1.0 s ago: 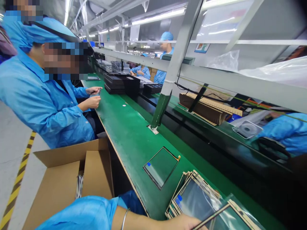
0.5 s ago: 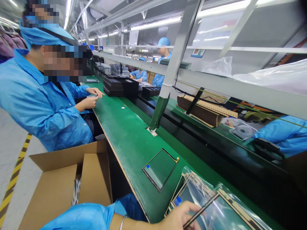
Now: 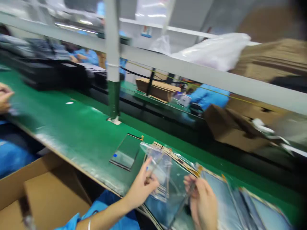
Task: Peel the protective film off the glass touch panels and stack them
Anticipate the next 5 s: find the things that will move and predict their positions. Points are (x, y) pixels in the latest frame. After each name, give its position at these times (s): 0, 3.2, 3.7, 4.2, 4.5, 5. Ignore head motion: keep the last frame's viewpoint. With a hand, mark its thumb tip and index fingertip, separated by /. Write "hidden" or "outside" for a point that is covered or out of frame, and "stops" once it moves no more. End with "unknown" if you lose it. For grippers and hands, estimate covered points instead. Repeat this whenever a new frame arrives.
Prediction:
glass touch panel: (177, 197) outside outside outside (139, 218) (146, 206)
left hand: (161, 184)/(151, 159) outside unknown

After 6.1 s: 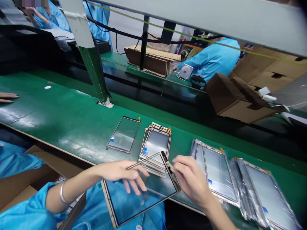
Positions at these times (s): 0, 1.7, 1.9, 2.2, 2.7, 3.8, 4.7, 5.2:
glass touch panel: (140, 190) (152, 146) (158, 148) (158, 153) (148, 152) (147, 157) (134, 142) (62, 117)
left hand: (140, 174)/(148, 177) (146, 148)/(150, 135) (149, 149)/(153, 136) (149, 156)/(153, 140) (141, 155)/(147, 143) (143, 163)/(146, 146) (133, 152)/(128, 133) (61, 113)/(61, 112)

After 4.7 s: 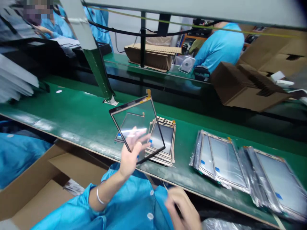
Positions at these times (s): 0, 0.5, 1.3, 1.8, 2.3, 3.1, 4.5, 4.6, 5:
glass touch panel: (138, 130) (74, 115) (66, 113) stops
glass touch panel: (130, 128) (130, 128) (127, 129) (98, 122) stops
glass touch panel: (161, 138) (161, 138) (161, 138) (161, 138) (160, 138) (143, 166) (137, 174) (138, 175) (139, 167)
adhesive backing strip: hidden hidden hidden hidden hidden (166, 143) (181, 179) (184, 180) (204, 188)
left hand: (138, 141)/(132, 125) (72, 113)/(72, 112) (140, 136)/(141, 127) (113, 129)/(117, 120) (153, 142)/(153, 128) (145, 158)/(150, 159) (137, 161)/(143, 166) (137, 164)/(143, 170) (136, 153)/(142, 156)

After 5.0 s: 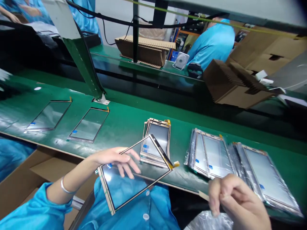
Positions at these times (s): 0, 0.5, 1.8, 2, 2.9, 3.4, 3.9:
glass touch panel: (135, 174) (139, 167) (143, 132) (147, 133) (146, 141) (156, 154) (154, 153)
adhesive backing strip: hidden hidden hidden hidden (166, 170) (161, 166) hidden
left hand: (132, 159)/(138, 160) (139, 156)/(144, 157) (137, 137)/(139, 125) (140, 140)/(144, 127) (141, 152)/(144, 136) (149, 154)/(155, 146) (151, 162)/(153, 146)
right hand: (221, 191)/(224, 198) (197, 176)/(195, 174) unknown

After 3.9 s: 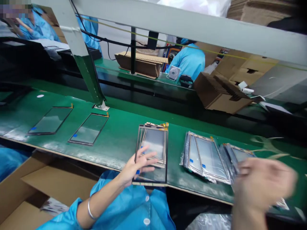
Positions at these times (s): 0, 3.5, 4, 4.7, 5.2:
glass touch panel: (152, 155) (115, 134) stops
glass touch panel: (211, 158) (211, 158) (211, 158) (210, 155) (203, 156)
clear plastic sleeve: (211, 158) (211, 158) (211, 158) (210, 155) (203, 156)

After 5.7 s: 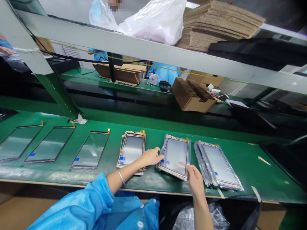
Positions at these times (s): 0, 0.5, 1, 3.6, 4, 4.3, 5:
glass touch panel: (175, 156) (179, 154) (188, 156) (125, 189) (127, 158) (127, 149) (131, 150)
clear plastic sleeve: (175, 156) (179, 154) (188, 156) (148, 190) outside (208, 218) hidden
left hand: (164, 156)/(162, 151) (178, 140)/(174, 153) (189, 154)/(185, 156) (128, 180)/(124, 183) unknown
right hand: (188, 164)/(186, 172) (184, 157)/(178, 158) (191, 156)/(195, 166) (175, 187)/(171, 189) outside (198, 194)/(198, 197) (210, 199)/(207, 195)

